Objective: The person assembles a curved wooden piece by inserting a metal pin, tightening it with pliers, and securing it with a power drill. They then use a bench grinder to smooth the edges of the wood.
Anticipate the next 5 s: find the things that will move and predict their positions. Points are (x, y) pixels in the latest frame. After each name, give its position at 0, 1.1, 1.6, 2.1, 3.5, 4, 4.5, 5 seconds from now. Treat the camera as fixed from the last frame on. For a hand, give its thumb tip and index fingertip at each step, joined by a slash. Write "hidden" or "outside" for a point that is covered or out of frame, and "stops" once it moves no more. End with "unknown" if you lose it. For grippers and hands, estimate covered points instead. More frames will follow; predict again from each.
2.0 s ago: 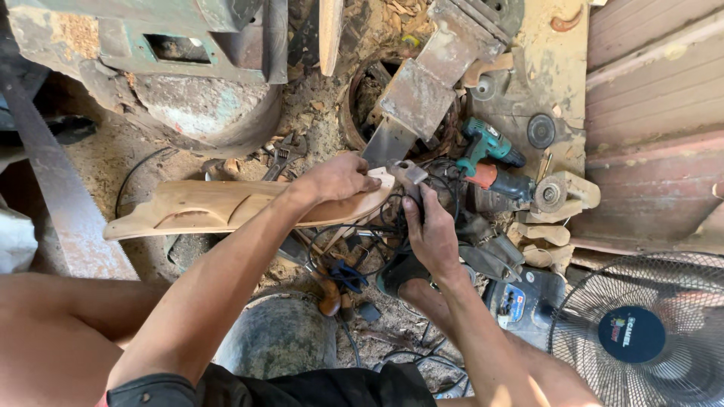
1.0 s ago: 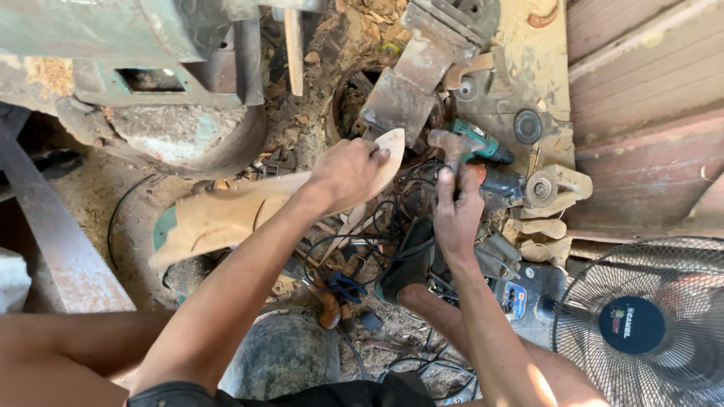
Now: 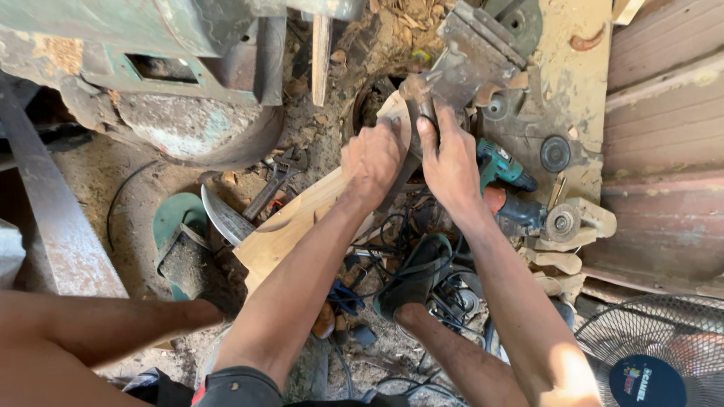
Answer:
curved wooden sheath: (317, 209) (319, 207) (317, 203) (320, 196) (309, 204) (306, 199) (352, 199) (331, 252)
metal hammer: (425, 111) (408, 97) (408, 95) (439, 98) (402, 99) (414, 90) (458, 118) (448, 132)
left hand: (394, 125)/(386, 137) (390, 122)/(386, 131) (389, 124)/(387, 129) (390, 112)/(388, 130) (390, 121)/(380, 133) (384, 118)/(380, 132) (386, 128)/(386, 140) (350, 203)/(371, 230)
right hand: (420, 120)/(429, 113) (412, 106)/(419, 89) (408, 111)/(414, 86) (435, 113)/(440, 105) (403, 107)/(414, 105) (406, 110)/(419, 105) (451, 130)/(459, 123) (444, 145)/(450, 142)

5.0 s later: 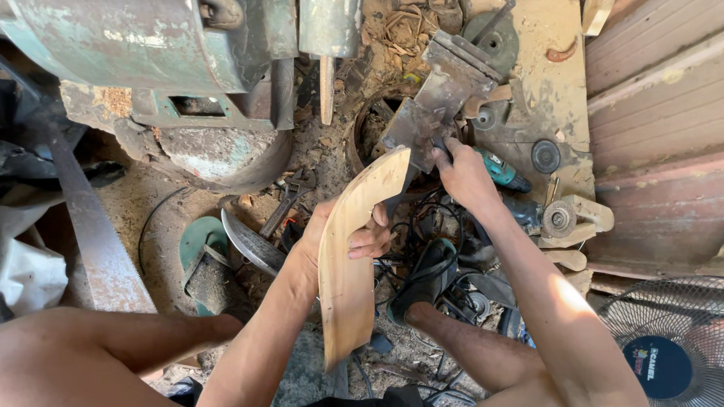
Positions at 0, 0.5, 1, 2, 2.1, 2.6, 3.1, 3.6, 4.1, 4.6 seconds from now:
curved wooden sheath: (345, 243) (385, 233) (320, 211) (318, 208) (319, 210) (312, 213) (261, 299) (230, 322) (185, 309) (259, 300)
metal hammer: (439, 140) (440, 142) (432, 121) (412, 110) (403, 124) (434, 112) (424, 146) (429, 153) stops
left hand: (358, 201)/(378, 221) (394, 196)/(393, 190) (390, 134)/(373, 132) (387, 130)/(376, 130) (387, 130)/(376, 130) (386, 135)/(365, 118) (362, 245)/(341, 215) (205, 283)/(212, 280) (137, 274)/(155, 271) (254, 273)/(256, 253)
right hand: (436, 151)/(441, 149) (438, 152)/(443, 144) (427, 131)/(434, 129) (403, 127)/(413, 123) (402, 132)/(411, 125) (423, 129)/(434, 121) (406, 192)/(401, 161) (322, 288)/(320, 268) (294, 328)/(298, 320) (366, 301)/(371, 296)

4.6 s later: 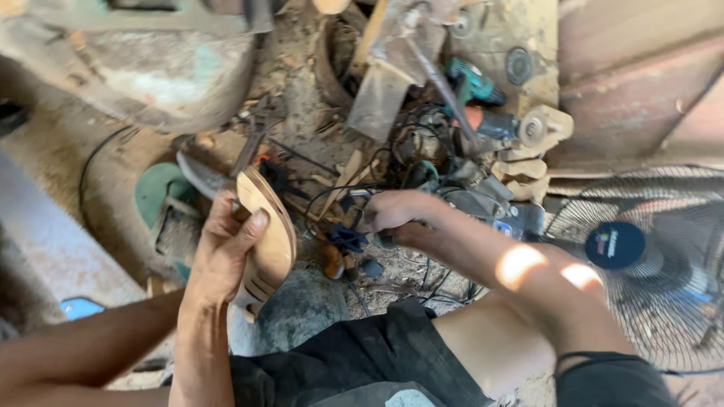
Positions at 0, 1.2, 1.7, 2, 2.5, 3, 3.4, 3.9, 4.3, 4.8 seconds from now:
curved wooden sheath: (271, 243) (291, 213) (290, 217) (287, 214) stops
teal power drill: (473, 85) (530, 57) (598, 127) (491, 173) (474, 179) stops
left hand: (261, 215)/(256, 192) (364, 137)/(346, 122) (375, 144)/(355, 131) (371, 140)/(351, 129) stops
right hand: (368, 230)/(371, 225) (531, 60)/(525, 67) (542, 187)/(555, 150) (465, 220)/(470, 195) (454, 222)/(454, 205) (451, 217)/(452, 203) stops

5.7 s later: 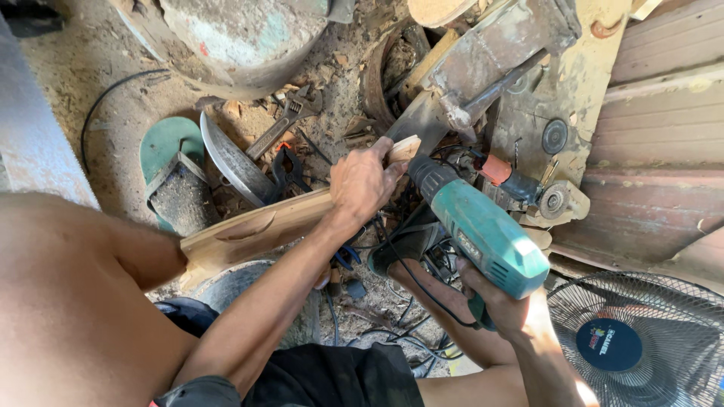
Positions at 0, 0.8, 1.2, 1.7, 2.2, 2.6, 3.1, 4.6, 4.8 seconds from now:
curved wooden sheath: (296, 215) (295, 216) (295, 216) (295, 214) (295, 214) (296, 214) (339, 185) (354, 198) (344, 237)
teal power drill: (481, 232) (470, 223) (467, 221) (467, 224) (473, 231) (499, 253) (544, 155) (515, 148) (515, 148)
left hand: (407, 166)/(392, 148) (398, 169)/(389, 148) (400, 168)/(388, 149) (391, 167)/(391, 148) (400, 165)/(391, 149) (406, 160)/(388, 150) (349, 133)/(348, 131) (369, 146)/(360, 145) (370, 167)/(363, 160)
right hand: (460, 266)/(465, 261) (452, 258)/(459, 252) (448, 253)/(455, 246) (447, 260)/(455, 252) (452, 266)/(462, 257) (474, 284)/(481, 270) (534, 179)/(549, 159) (364, 229)/(366, 214) (353, 226)/(356, 216)

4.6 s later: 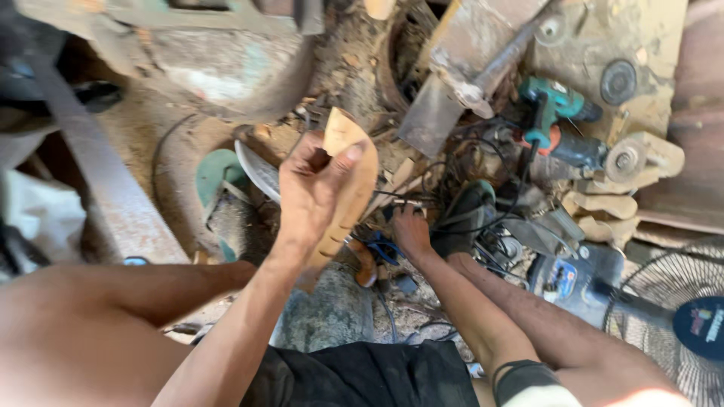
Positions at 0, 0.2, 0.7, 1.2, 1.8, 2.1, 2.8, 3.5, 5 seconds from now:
curved wooden sheath: (351, 201) (334, 238) (314, 198) (364, 225) (258, 329) (265, 337) (266, 345) (267, 341) (317, 241)
thin metal pin: hidden hidden (388, 214) (378, 250) (392, 254) (402, 264) (401, 265) (402, 268) (382, 229)
left hand: (354, 149)/(349, 149) (339, 174)/(337, 166) (324, 209)/(296, 199) (366, 261)/(333, 247) (384, 259)/(358, 245) (397, 267)/(370, 247) (399, 264)/(372, 247) (401, 265)/(375, 256) (353, 244)/(363, 234)
right hand: (396, 224)/(397, 209) (383, 223)/(386, 212) (424, 238)/(408, 225) (402, 265)/(389, 241) (416, 286)/(414, 272) (421, 289)/(415, 274) (426, 288)/(432, 269) (425, 291)/(428, 270) (476, 176)/(468, 156)

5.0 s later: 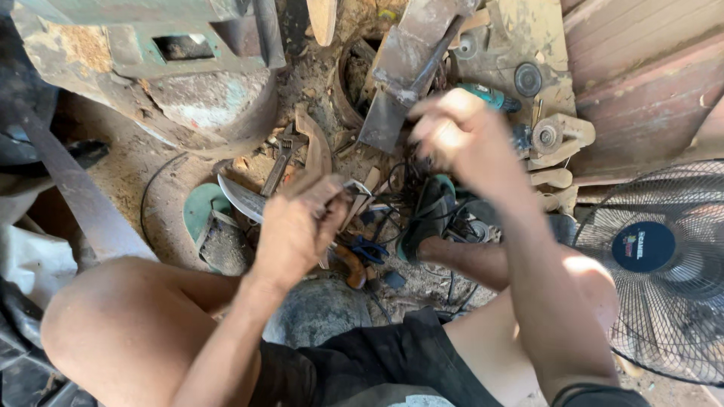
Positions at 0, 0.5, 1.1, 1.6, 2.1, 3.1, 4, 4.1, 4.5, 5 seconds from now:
curved wooden sheath: (317, 170) (317, 170) (317, 170) (317, 170) (317, 170) (317, 170) (324, 181) (324, 176) (332, 193) (345, 217)
blue-handled pliers: (365, 249) (365, 249) (350, 244) (373, 193) (373, 176) (376, 208) (357, 212) (357, 212) (357, 212) hidden
thin metal pin: (356, 185) (342, 139) (339, 119) (325, 119) (347, 132) hidden (413, 141) (413, 144) (415, 124) (401, 123)
left hand: (338, 202)/(343, 191) (323, 152)/(324, 148) (323, 131)/(328, 134) (308, 136)/(312, 133) (332, 145)/(332, 137) (317, 175)/(322, 168) (330, 159)/(303, 144) (332, 160)/(305, 145) (343, 167)/(328, 154) (350, 187)/(351, 182)
right hand: (415, 138)/(408, 127) (364, 239)/(365, 238) (362, 263)/(355, 224) (371, 220)/(371, 220) (363, 201)/(368, 191) (369, 220)/(387, 227) (425, 146)/(426, 147) (423, 149)/(427, 146) (423, 128)/(427, 124) (413, 120)/(408, 122)

